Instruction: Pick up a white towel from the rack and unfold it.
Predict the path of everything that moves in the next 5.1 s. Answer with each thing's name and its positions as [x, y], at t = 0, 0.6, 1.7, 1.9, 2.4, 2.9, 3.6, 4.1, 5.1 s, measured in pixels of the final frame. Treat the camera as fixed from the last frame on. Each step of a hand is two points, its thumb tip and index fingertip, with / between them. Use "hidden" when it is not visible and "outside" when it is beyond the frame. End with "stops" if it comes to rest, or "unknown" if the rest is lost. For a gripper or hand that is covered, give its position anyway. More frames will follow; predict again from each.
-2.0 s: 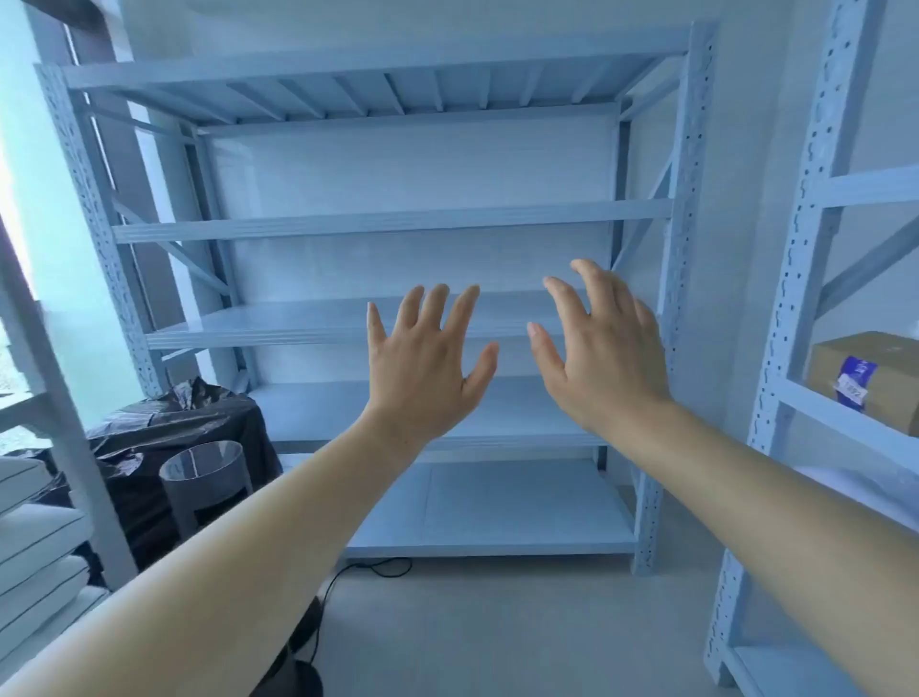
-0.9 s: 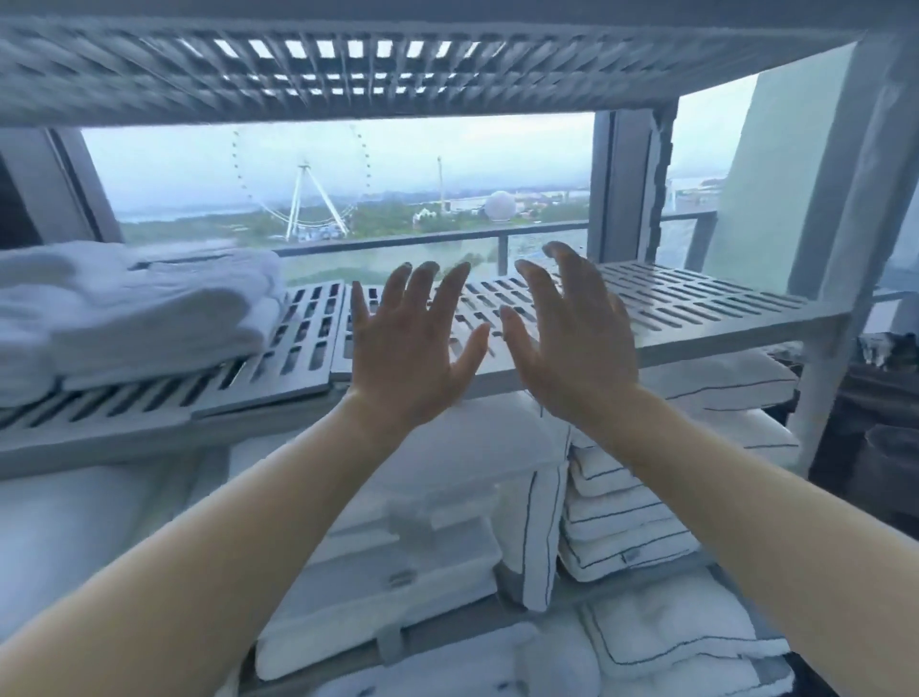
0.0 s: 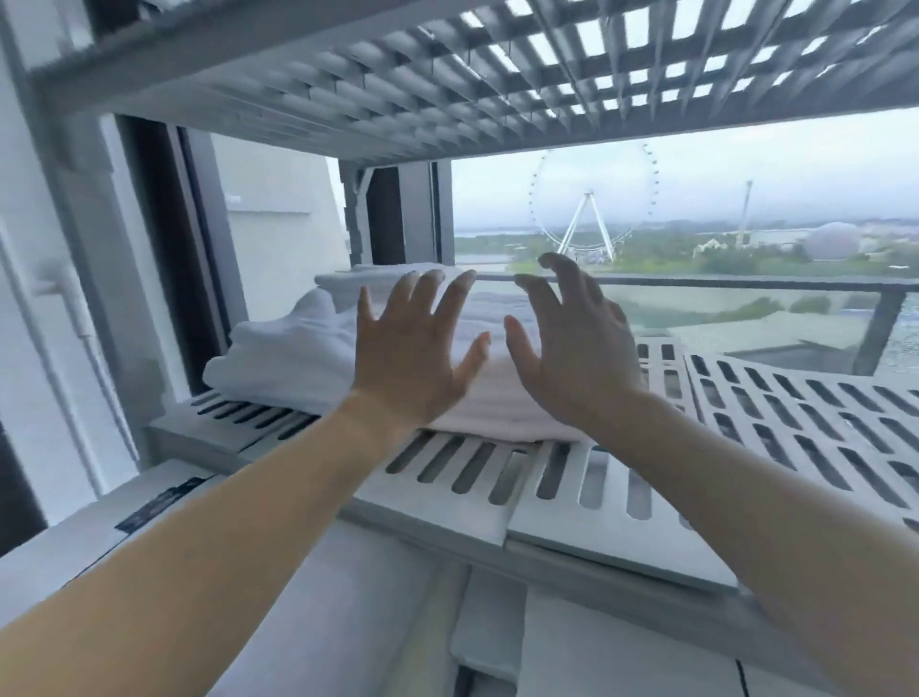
white towel: [294, 349] [294, 349] [267, 318] [254, 308] [402, 431] outside outside outside outside
left hand: [486, 331]/[465, 268] [318, 346]/[321, 303] [273, 331]/[286, 300] [270, 336]/[274, 296] [408, 436]/[439, 384] outside outside outside outside
right hand: [509, 319]/[524, 280] [328, 330]/[351, 304] [307, 340]/[306, 310] [306, 333]/[298, 300] [523, 501]/[517, 418] outside unknown

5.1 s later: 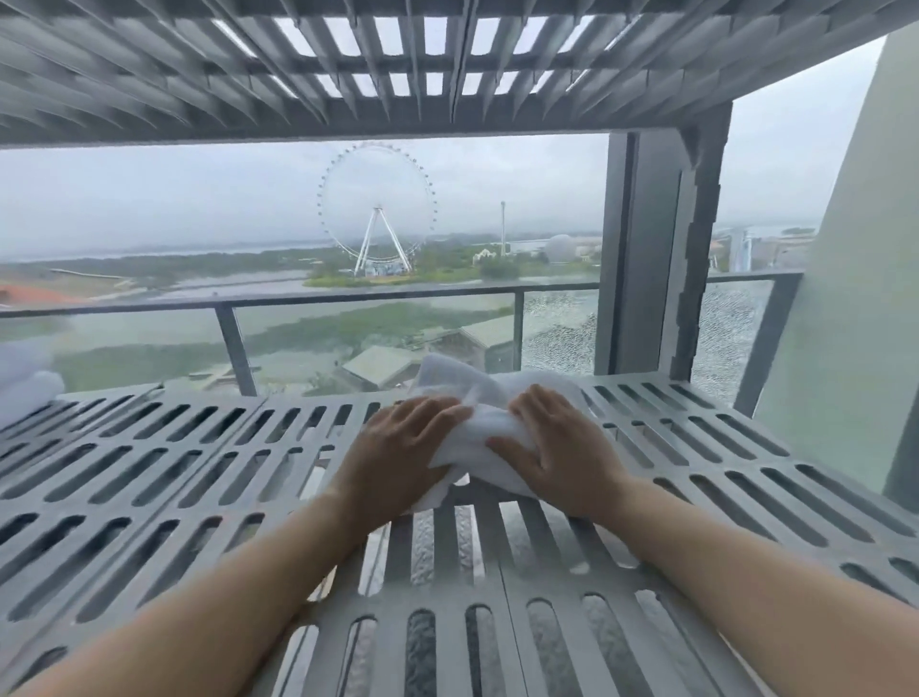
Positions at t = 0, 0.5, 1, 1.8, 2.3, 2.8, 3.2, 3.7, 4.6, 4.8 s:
white towel: [481, 424] [481, 423] [510, 420] [529, 429] [534, 446] [500, 458] [507, 492] [514, 473] [517, 496] [517, 493]
left hand: [467, 465]/[466, 411] [461, 464]/[464, 408] [446, 473]/[482, 408] [426, 456]/[443, 442] [488, 476]/[488, 429] [373, 436]/[401, 402] [419, 497]/[424, 475] [451, 385]/[446, 381] [483, 459]/[485, 418] [490, 455]/[481, 418]
right hand: [489, 437]/[512, 422] [529, 427]/[514, 423] [575, 411]/[556, 419] [591, 416]/[557, 388] [545, 448]/[547, 422] [545, 417]/[541, 415] [598, 428]/[594, 438] [591, 368]/[568, 371] [538, 471]/[505, 434] [526, 450]/[496, 435]

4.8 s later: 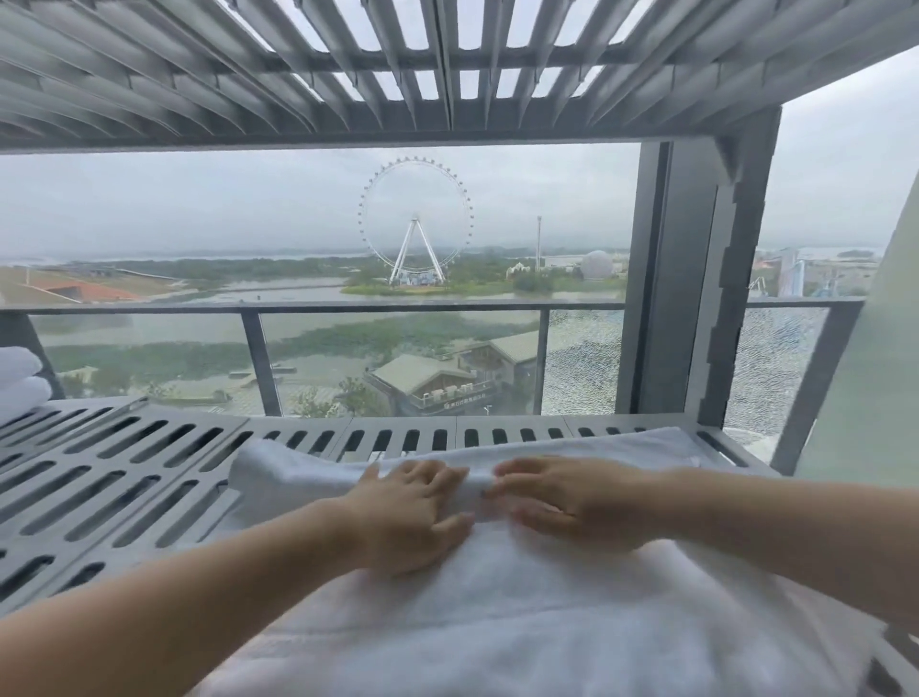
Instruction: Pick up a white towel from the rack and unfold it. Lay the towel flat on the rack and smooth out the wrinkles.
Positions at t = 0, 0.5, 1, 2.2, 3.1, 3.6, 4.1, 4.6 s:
white towel: [495, 560] [489, 532] [491, 514] [462, 578] [489, 498] [443, 507] [451, 499] [451, 496]
left hand: [468, 510]/[466, 461] [463, 459]/[466, 423] [468, 458]/[465, 428] [407, 654]/[399, 577] [425, 562]/[454, 492] [382, 589]/[373, 560] [381, 534]/[403, 525] [341, 521]/[365, 523]
right hand: [508, 510]/[476, 487] [504, 452]/[495, 433] [510, 481]/[495, 446] [593, 660]/[589, 593] [663, 551]/[588, 482] [457, 575]/[462, 538] [485, 543]/[478, 536] [495, 520]/[467, 520]

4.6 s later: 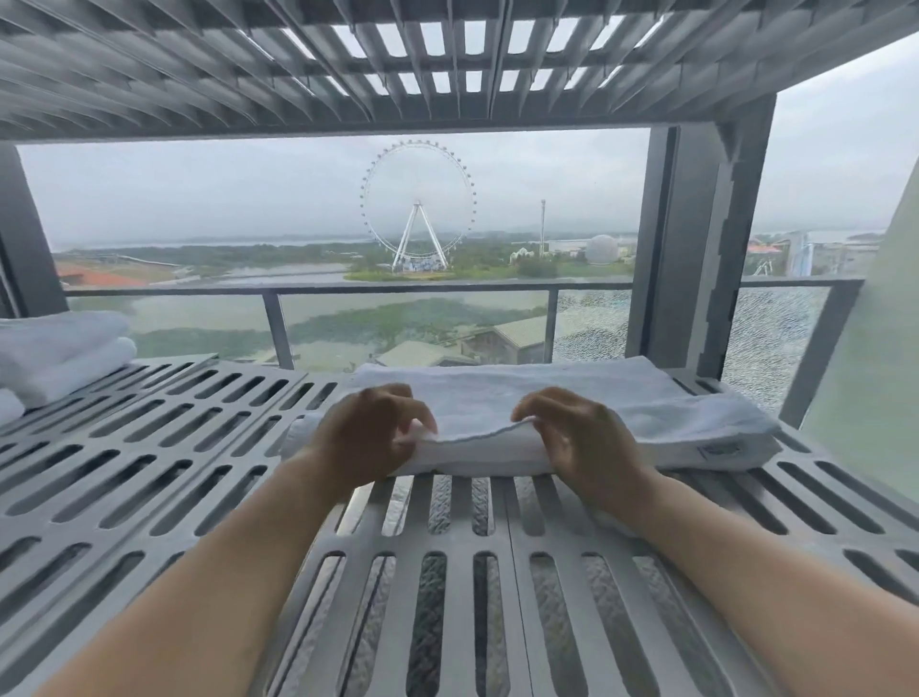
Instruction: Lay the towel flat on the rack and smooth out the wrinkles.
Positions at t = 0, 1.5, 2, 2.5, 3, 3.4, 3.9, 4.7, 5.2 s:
left hand: [417, 431]/[435, 432] [363, 430]/[412, 435] [394, 450]/[409, 441] [398, 466]/[395, 461] [432, 469]/[440, 440] [439, 448]/[429, 439] [485, 434]/[464, 413] [475, 435]/[451, 417] [621, 453]/[612, 434]
right hand: [538, 426]/[517, 425] [526, 448]/[505, 437] [533, 447]/[508, 437] [529, 457]/[515, 451] [514, 488]/[522, 457] [514, 452]/[520, 447] [515, 425]/[529, 429] [580, 457]/[580, 434] [657, 479]/[644, 454]

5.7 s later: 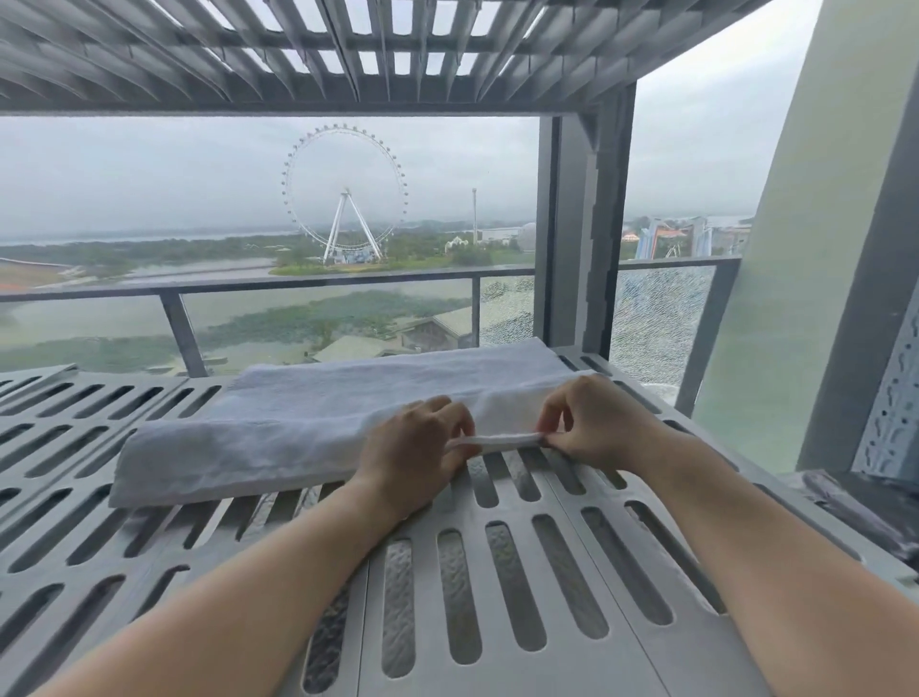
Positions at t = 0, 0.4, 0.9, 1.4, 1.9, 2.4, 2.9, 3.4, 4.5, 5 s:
white towel: [376, 412] [383, 407] [389, 443] [372, 522] [363, 536] [384, 506] [384, 506] [371, 494] [390, 476] [372, 478]
left hand: [483, 439]/[472, 430] [466, 431]/[465, 413] [297, 529]/[287, 514] outside/[216, 670] outside/[273, 633] [313, 468]/[336, 484] [308, 433]/[313, 426] [325, 396]/[317, 393] [381, 414]/[384, 416] [431, 493]/[450, 499]
right hand: [549, 435]/[534, 437] [504, 412]/[506, 427] [534, 485]/[548, 501] [637, 663]/[622, 662] [492, 696]/[463, 647] [465, 457]/[446, 464] [453, 418]/[458, 414] [453, 379]/[462, 385] [397, 395]/[397, 381] [389, 440]/[367, 417]

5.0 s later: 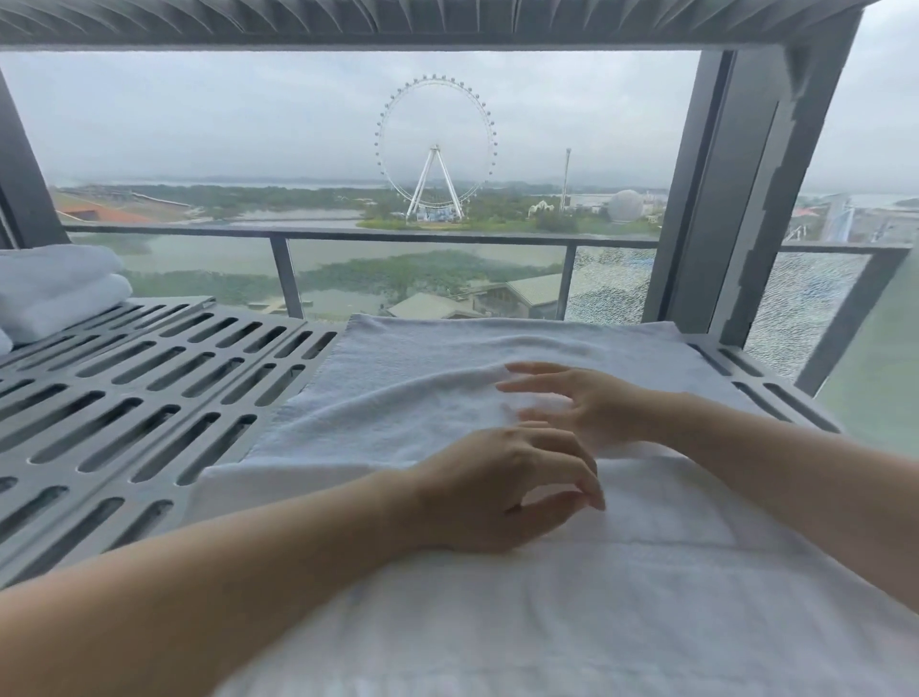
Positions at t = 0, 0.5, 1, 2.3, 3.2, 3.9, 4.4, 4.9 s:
white towel: [517, 460] [520, 473] [511, 459] [536, 461] [557, 460] [562, 431] [555, 422] [546, 426]
left hand: [582, 488]/[599, 497] [575, 569]/[634, 509] [581, 577]/[639, 512] [646, 551]/[688, 479] [748, 498]/[777, 458] [724, 461]/[743, 423] [695, 436]/[707, 392] [693, 429]/[701, 390]
right hand: [515, 415]/[492, 387] [527, 418]/[536, 411] [486, 381]/[492, 374] [651, 387]/[656, 377] [657, 366]/[658, 358] [638, 328]/[644, 329] [630, 334]/[630, 331] [592, 329]/[586, 324]

